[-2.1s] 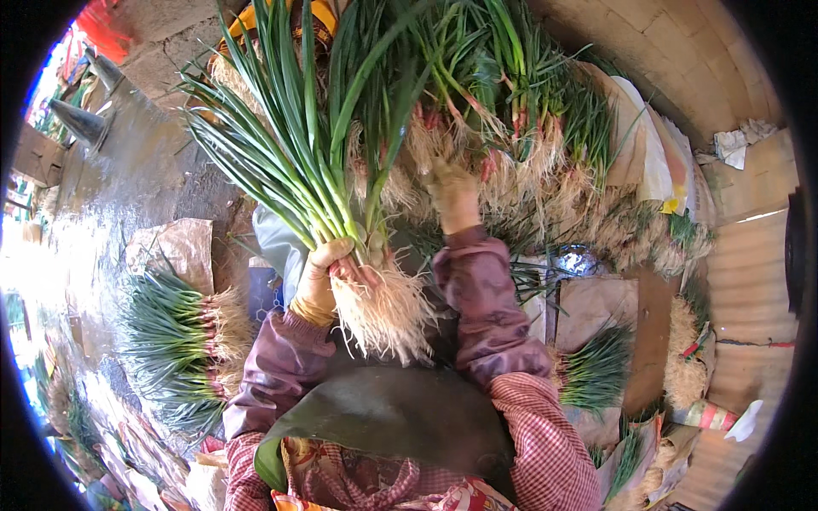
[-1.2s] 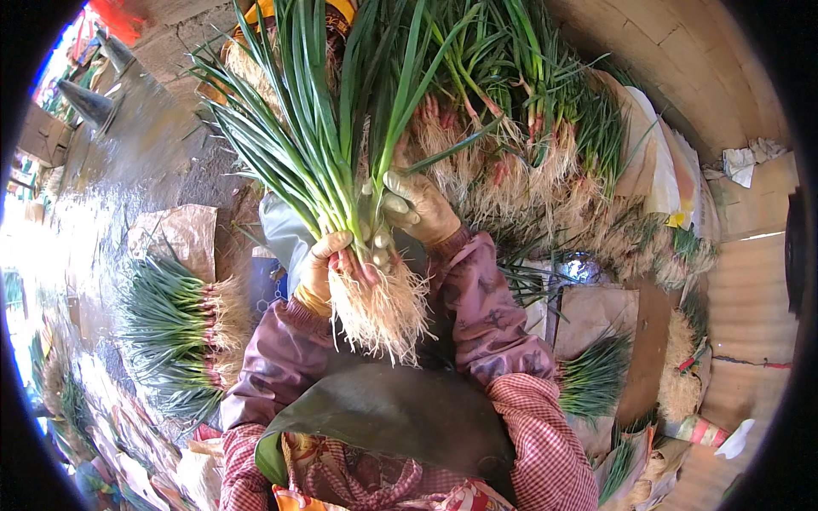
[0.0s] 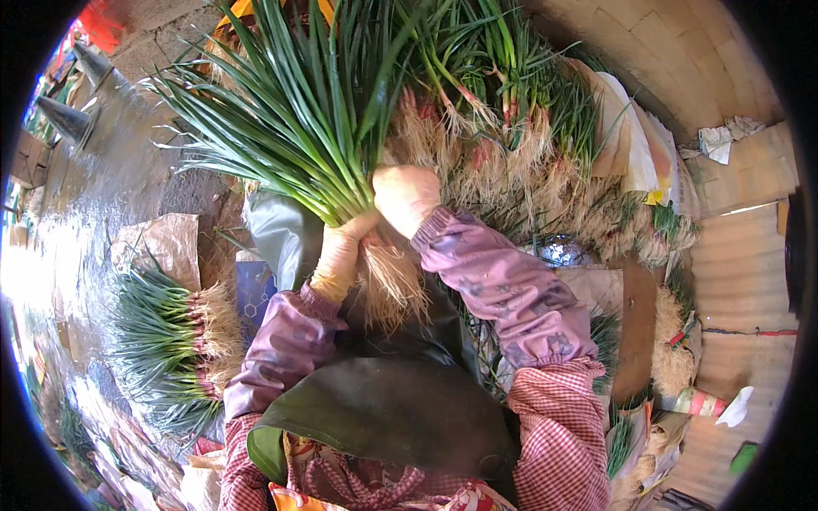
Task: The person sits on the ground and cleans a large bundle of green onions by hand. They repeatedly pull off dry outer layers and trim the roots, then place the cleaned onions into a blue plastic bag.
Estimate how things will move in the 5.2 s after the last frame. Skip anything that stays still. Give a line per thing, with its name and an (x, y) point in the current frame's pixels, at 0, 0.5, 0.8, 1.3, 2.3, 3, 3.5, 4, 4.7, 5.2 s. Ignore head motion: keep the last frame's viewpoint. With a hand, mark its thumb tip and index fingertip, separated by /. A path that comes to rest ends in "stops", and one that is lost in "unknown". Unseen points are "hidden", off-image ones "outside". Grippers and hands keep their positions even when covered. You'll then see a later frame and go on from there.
large bunch of green onions: (326, 166) (326, 167) (311, 168) (319, 190) (296, 183) (304, 182) (325, 179) (314, 191) (313, 175) (285, 207)
left hand: (371, 214)/(370, 204) (349, 200)/(361, 212) (325, 206)/(335, 226) (348, 243)/(356, 242) (305, 242)/(326, 228) (323, 236)/(350, 212) (360, 230)/(383, 219) (333, 241)/(347, 229) (329, 243)/(345, 225) (297, 281)/(322, 259)
right hand: (386, 192)/(394, 188) (439, 152)/(441, 160) (440, 237)/(451, 235) (376, 196)/(382, 200) (437, 239)/(442, 239) (378, 113)/(389, 113) (387, 182)/(385, 191) (432, 196)/(433, 199) (426, 234)/(429, 231) (539, 125)/(530, 121)

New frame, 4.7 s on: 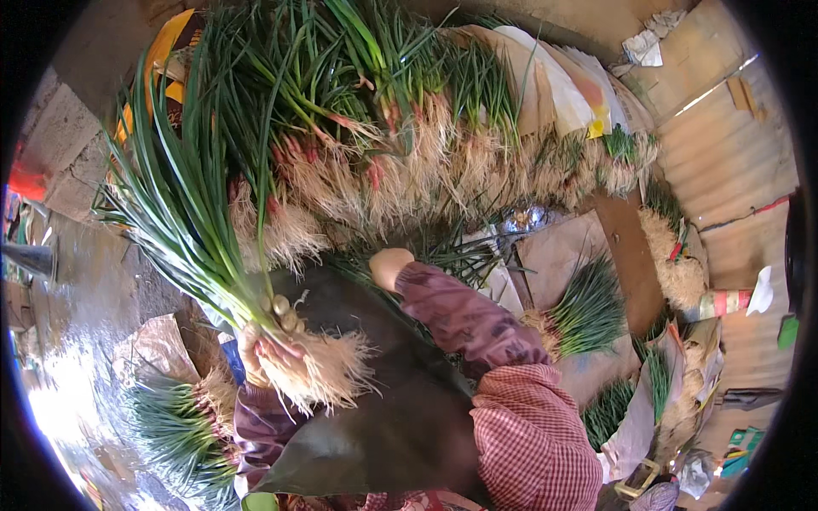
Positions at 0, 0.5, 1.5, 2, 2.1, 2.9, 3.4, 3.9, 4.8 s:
large bunch of green onions: (220, 268) (205, 308) (227, 256) (211, 277) (211, 274) (215, 281) (209, 287) (214, 277) (230, 267)
left hand: (255, 323)/(267, 299) (237, 368)/(253, 340) (276, 292)/(282, 284) (240, 325)/(265, 284) (240, 320)/(259, 287) (243, 324)/(257, 299) (239, 331)/(254, 304) (242, 325)/(261, 292) (263, 296)/(289, 288)
right hand: (366, 264)/(370, 259) (409, 124)/(401, 123) (296, 249)/(297, 251) (270, 175)/(288, 174) (271, 167)/(287, 164) (361, 261)/(371, 254) (330, 247)/(334, 242) (270, 172)/(280, 173) (278, 245)/(279, 250)

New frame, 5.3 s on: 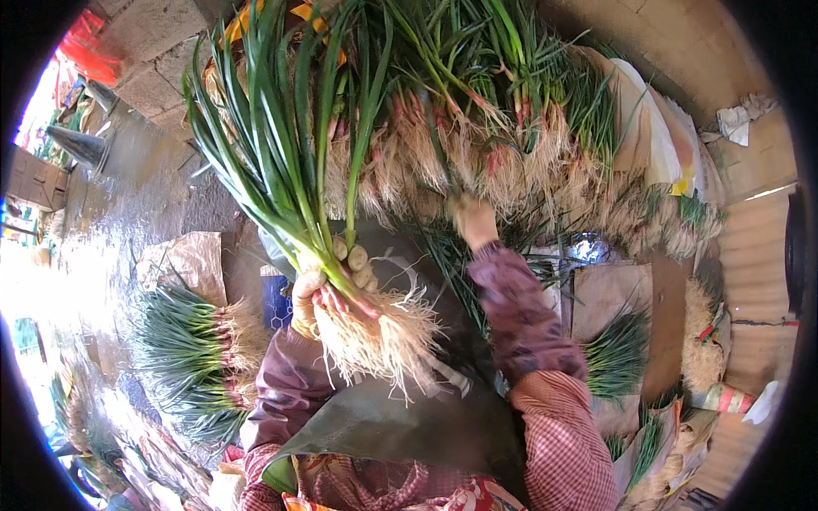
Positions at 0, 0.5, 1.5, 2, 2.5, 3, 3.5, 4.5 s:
large bunch of green onions: (297, 217) (282, 220) (315, 212) (325, 212) (308, 225) (327, 194) (314, 201) (332, 220)
single green onion: hidden hidden hidden hidden hidden (407, 109) (372, 155) hidden
left hand: (320, 270)/(347, 244) (302, 272)/(333, 233) (341, 259)/(360, 239) (339, 263)/(363, 244) (326, 303)/(354, 270) (375, 250)/(395, 229) (348, 254)/(370, 226) (352, 259)/(381, 240)
right hand: (446, 216)/(445, 212) (374, 131)/(383, 129) (388, 205)/(395, 208) (368, 203)/(366, 210) (547, 95)/(557, 93) (409, 145)/(416, 155) (439, 197)/(443, 199) (455, 165)/(448, 176)

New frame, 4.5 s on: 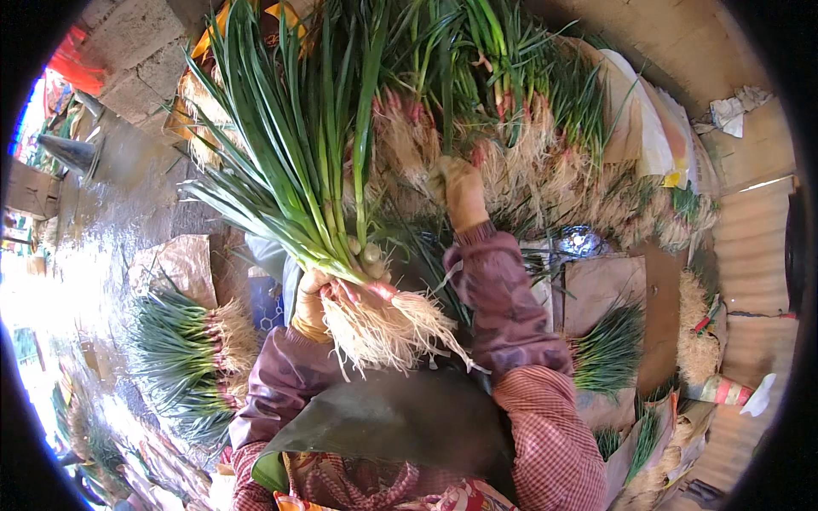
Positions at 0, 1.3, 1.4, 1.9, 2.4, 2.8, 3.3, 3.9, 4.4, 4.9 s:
large bunch of green onions: (307, 224) (311, 210) (296, 225) (319, 229) (227, 384) (201, 457) (228, 420) (140, 465) (181, 379) (189, 362)
left hand: (327, 263)/(357, 242) (353, 250)/(367, 240) (352, 262)/(369, 255) (352, 267)/(387, 238) (298, 382)/(327, 355) (278, 450)/(303, 441) (293, 484)/(287, 474) (156, 442)/(157, 419) (217, 371)/(220, 367) (217, 376)/(208, 382)
right hand: (435, 161)/(428, 172) (320, 262)/(332, 246) (330, 227)/(336, 228) (394, 276)/(400, 278) (284, 336)/(242, 352) (253, 404)/(230, 412) (243, 385)/(229, 388) (122, 429)/(116, 451) (308, 254)/(305, 246) (313, 252)/(311, 243)

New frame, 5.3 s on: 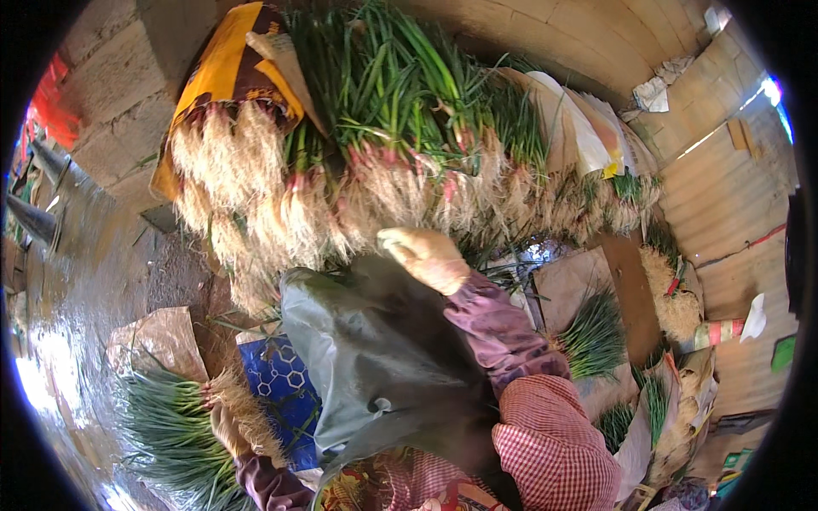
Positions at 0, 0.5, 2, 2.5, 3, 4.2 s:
thin green onion: hidden (388, 114) (417, 166) (420, 194) (407, 195) (538, 127)
left hand: (223, 409)/(221, 406) (341, 153)/(330, 152) (426, 220)/(431, 219) (415, 245)/(428, 262) (399, 260)/(414, 270) (435, 280)/(445, 283)
right hand: (392, 246)/(385, 236) (382, 144)/(390, 146) (428, 200)/(409, 205) (418, 220)/(425, 229) (402, 232)/(393, 243) (528, 132)/(533, 138)

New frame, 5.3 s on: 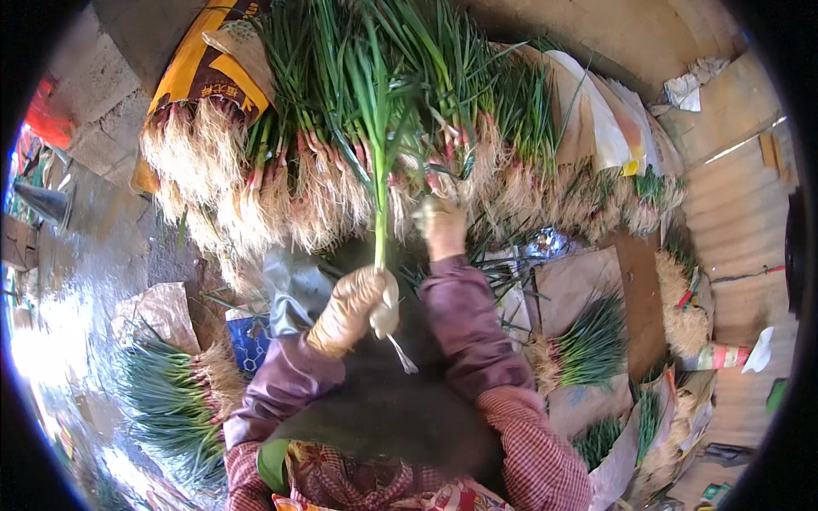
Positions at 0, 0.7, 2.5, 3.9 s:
single green onion: (381, 204) (321, 192) (278, 209) (249, 233)
left hand: (375, 273)/(388, 294) (294, 268)/(314, 288) (334, 248)/(353, 244) (326, 271)/(349, 284)
right hand: (412, 219)/(409, 224) (419, 204)/(404, 209) (452, 295)/(460, 288) (434, 247)/(440, 251)

